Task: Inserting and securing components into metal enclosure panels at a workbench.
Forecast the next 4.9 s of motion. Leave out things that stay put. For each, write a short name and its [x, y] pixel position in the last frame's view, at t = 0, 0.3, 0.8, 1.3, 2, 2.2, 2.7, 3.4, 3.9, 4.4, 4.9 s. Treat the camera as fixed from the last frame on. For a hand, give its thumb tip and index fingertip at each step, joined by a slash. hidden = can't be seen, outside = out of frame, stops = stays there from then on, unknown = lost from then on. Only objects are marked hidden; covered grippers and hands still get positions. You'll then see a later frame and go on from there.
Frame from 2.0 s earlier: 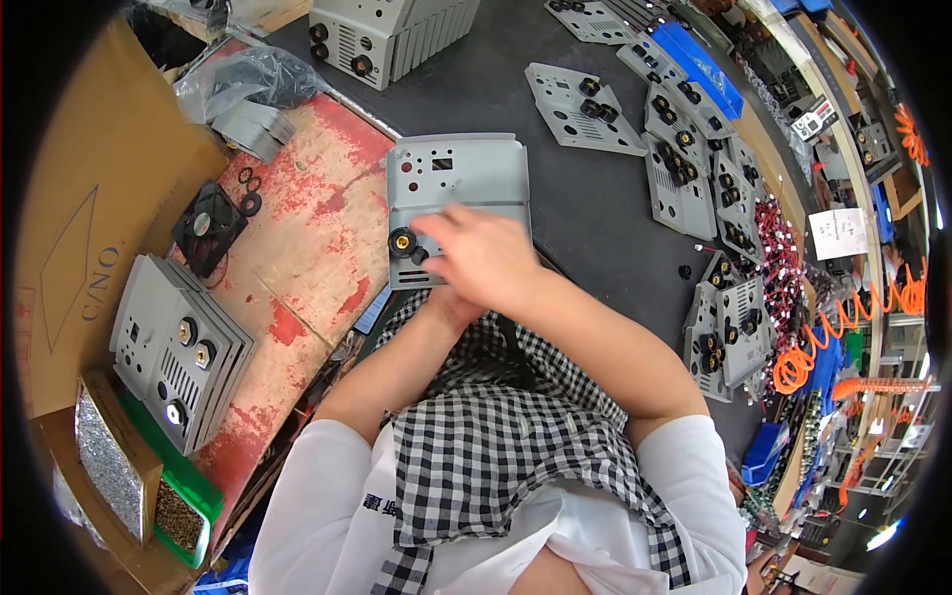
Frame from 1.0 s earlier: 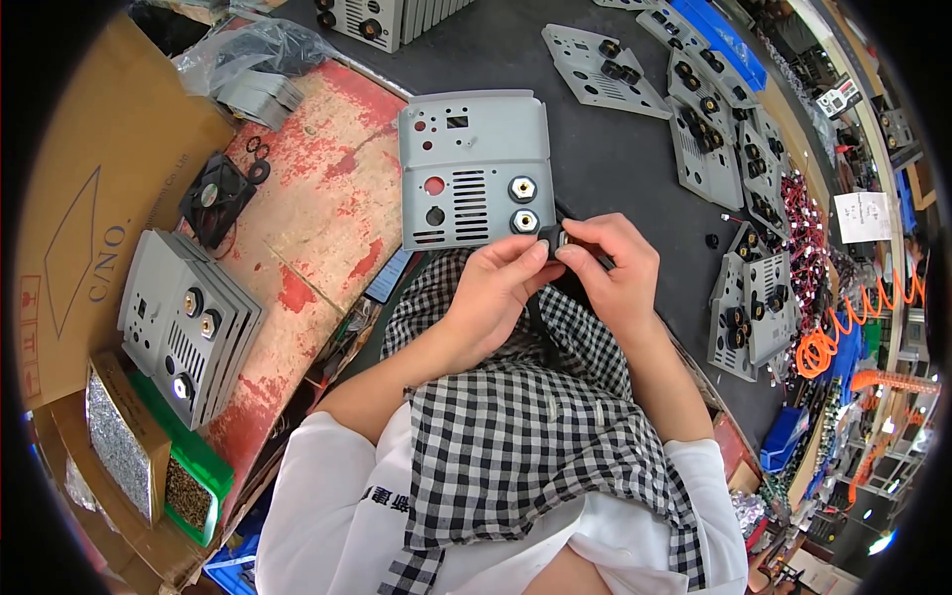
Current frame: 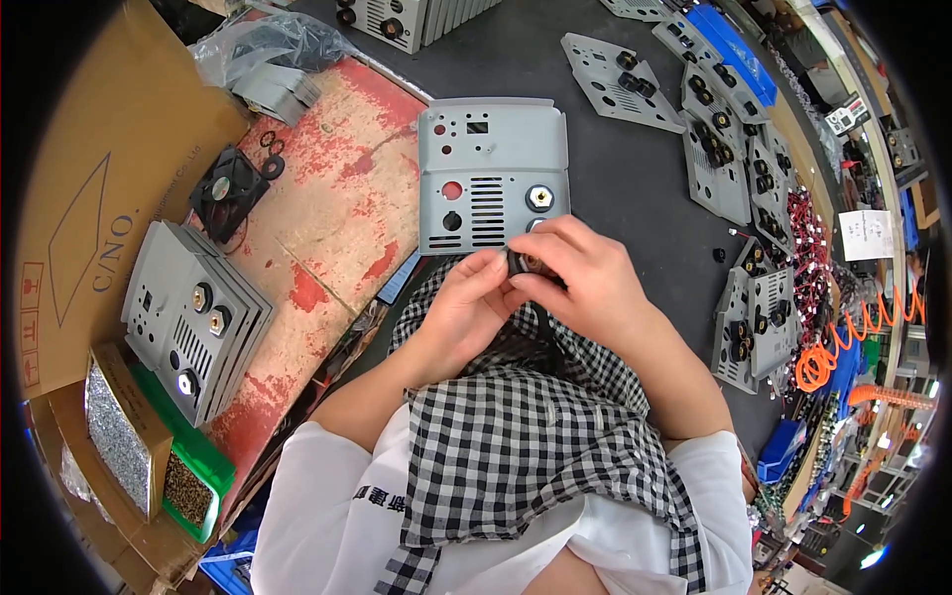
gray metal enclosure panel: [494, 176] [494, 176] [487, 189] [488, 195] [539, 219] [547, 220] [557, 223] [556, 223] [519, 214] [148, 296] [162, 323]
black and brass socket connector: [522, 263] [476, 268] [460, 245] [468, 251] hidden hidden hidden [515, 279] [479, 273] [153, 387] [175, 395]
left hand: [497, 254]/[509, 259] [458, 264]/[467, 260] [447, 251]/[462, 238] [454, 271]/[474, 248] [497, 314]/[509, 278] [499, 313]/[512, 279] [504, 315]/[516, 282] [506, 313]/[518, 284] [471, 308]/[483, 271] [171, 413]/[139, 372] [183, 414]/[153, 385]
right hand: [523, 280]/[523, 248] [496, 231]/[495, 207] [504, 237]/[502, 213] [511, 243]/[506, 216] [513, 299]/[501, 273] [519, 301]/[507, 280] [523, 299]/[519, 284] [525, 273]/[529, 253] [513, 299]/[522, 283] [281, 288]/[269, 277] [248, 319]/[228, 309]

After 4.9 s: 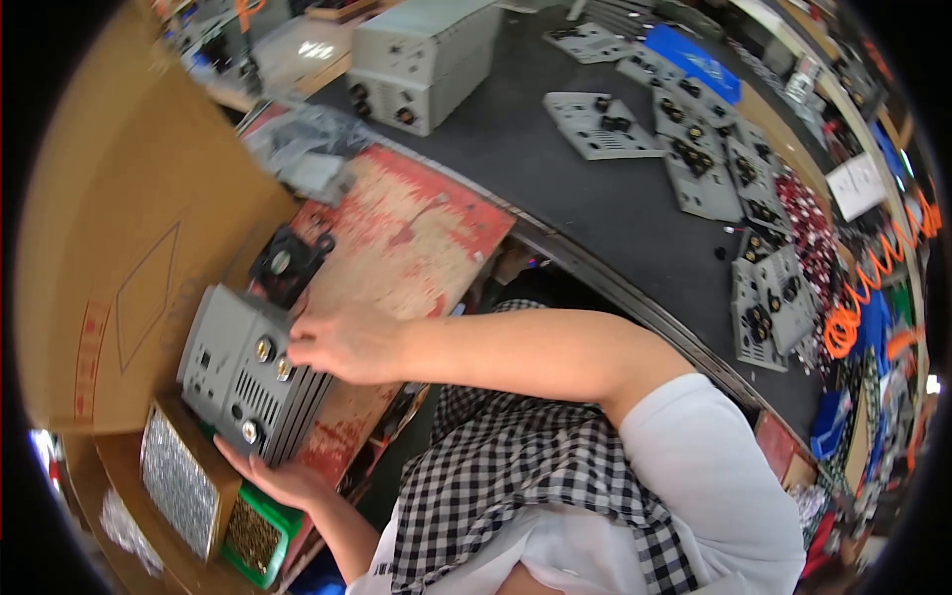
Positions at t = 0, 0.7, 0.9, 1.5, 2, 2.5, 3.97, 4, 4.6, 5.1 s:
gray metal enclosure panel: [238, 369] [240, 368] [240, 368] [523, 223] [527, 223] [527, 223] [527, 223] [527, 223] [510, 233] [515, 232]
gray metal enclosure panel: [598, 123] [606, 139] [611, 176] [519, 225] [527, 223] [527, 223] [527, 223] [527, 223] [510, 233] [515, 232]
black and brass socket connector: [602, 104] [602, 104] [626, 156] [539, 215] [521, 231] [573, 274] [559, 300] [561, 306] [553, 275] [556, 275]
black and brass socket connector: [622, 125] [622, 125] [638, 189] [504, 244] stops
black and brass socket connector: [607, 123] [607, 123] [620, 179] [478, 242] stops
left hand: [253, 456]/[220, 432] [466, 321]/[470, 309] [538, 295]/[544, 287] [486, 271]/[525, 269] [545, 331]/[550, 322] [564, 296]/[566, 276] [526, 305]/[539, 293] [530, 308]/[543, 299] [541, 283]/[553, 275] [527, 281]/[552, 268]
right hand: [320, 367]/[302, 358] [612, 190]/[610, 183] [591, 233]/[589, 225] [557, 257]/[551, 217] [533, 249]/[526, 217] [583, 281]/[569, 265] [551, 318]/[547, 288] [556, 321]/[552, 292] [569, 272]/[562, 250] [569, 272]/[556, 250]

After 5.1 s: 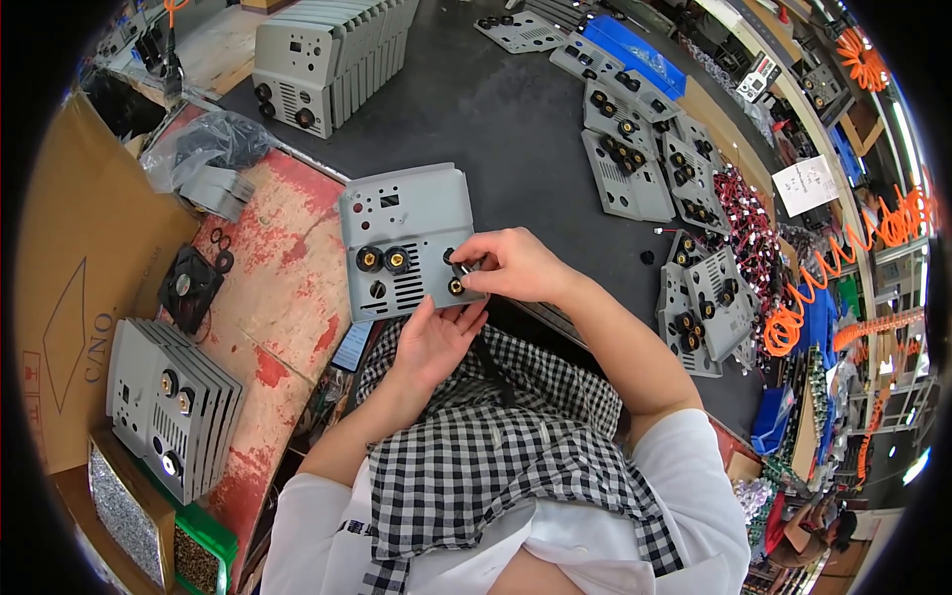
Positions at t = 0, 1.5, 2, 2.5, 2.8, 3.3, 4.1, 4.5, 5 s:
black and brass socket connector: [397, 259] [397, 259] [397, 259] [475, 310] [489, 305] [484, 313] [457, 322] [455, 251] [459, 263]
left hand: [427, 293]/[456, 276] [450, 296]/[466, 279] [444, 292]/[460, 277] [482, 321]/[472, 305] [479, 308]/[487, 304] [466, 310]/[480, 312] [439, 321]/[446, 317] [429, 259]/[445, 254] [433, 257]/[453, 251]
right hand: [470, 282]/[458, 258] [469, 275]/[474, 267] [423, 268]/[418, 235] [485, 321]/[471, 286] [498, 311]/[500, 287] [493, 325]/[483, 285] [471, 314]/[469, 285] [471, 303]/[464, 277] [467, 279]/[458, 259]

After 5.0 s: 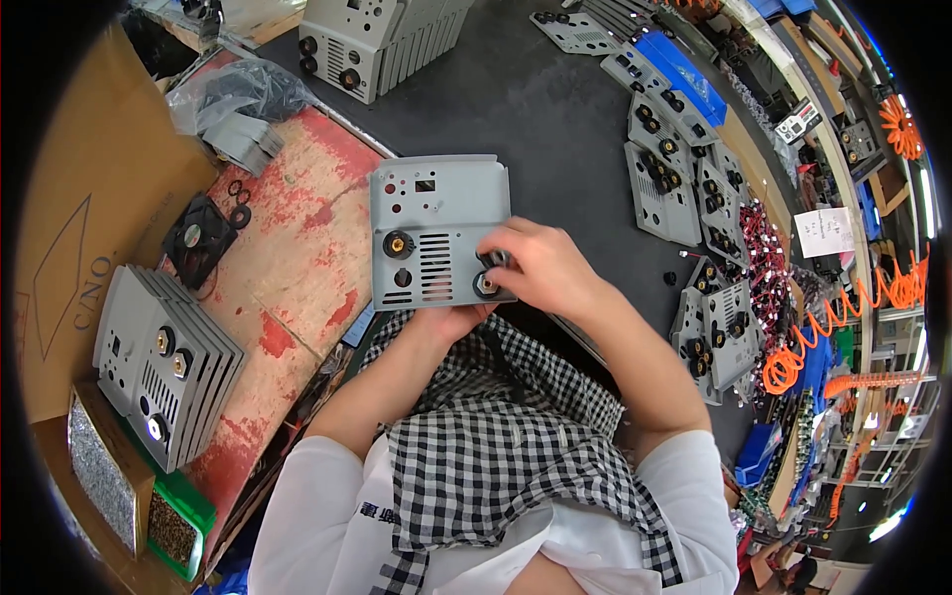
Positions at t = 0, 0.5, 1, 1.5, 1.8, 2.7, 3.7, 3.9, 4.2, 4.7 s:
black and brass socket connector: [397, 244] [397, 244] [397, 244] [397, 244] [397, 244] [522, 289] [490, 290] [483, 290] [475, 287] [405, 307]
left hand: [461, 245]/[482, 243] [455, 246]/[476, 241] [458, 246]/[479, 241] [461, 241]/[481, 236] [461, 243]/[483, 240] [505, 290]/[514, 289] [468, 279]/[479, 287] [465, 289]/[469, 295] [448, 286]/[452, 292] [386, 309]/[394, 306]
right hand: [496, 274]/[490, 253] [495, 264]/[489, 247] [494, 260]/[495, 244] [499, 249]/[499, 241] [467, 264]/[469, 249] [526, 295]/[532, 267] [490, 315]/[480, 296] [502, 295]/[502, 253] [470, 309]/[467, 269] [410, 325]/[407, 290]

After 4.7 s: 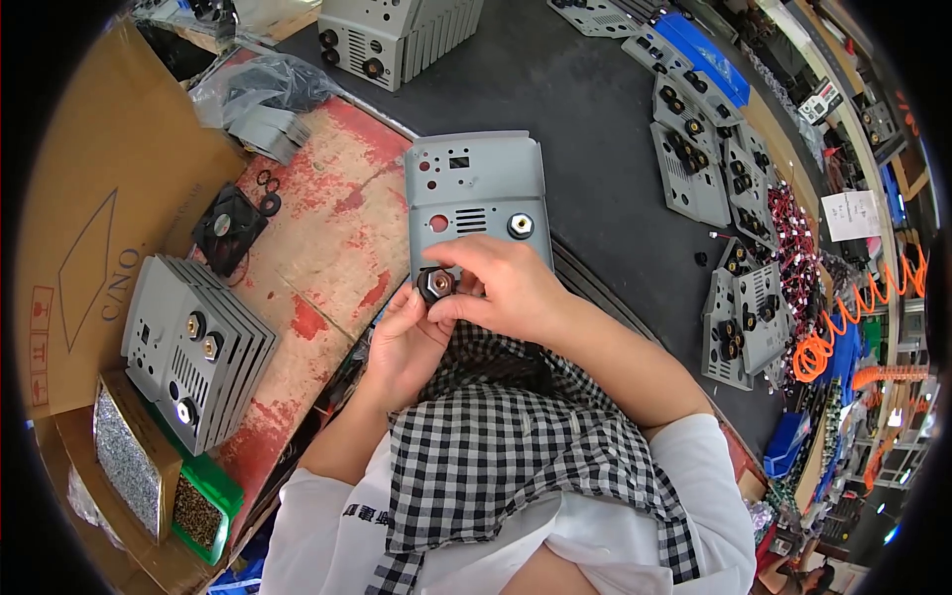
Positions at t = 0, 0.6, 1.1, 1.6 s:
black and brass socket connector: [436, 284] [457, 309] [435, 290] [443, 266]
left hand: [416, 288]/[425, 286] [434, 306]/[452, 301] [423, 284]/[432, 275] [408, 273]/[452, 262]
right hand: [441, 304]/[437, 269] [469, 324]/[454, 298] [465, 269]/[459, 241] [484, 277]/[478, 250]

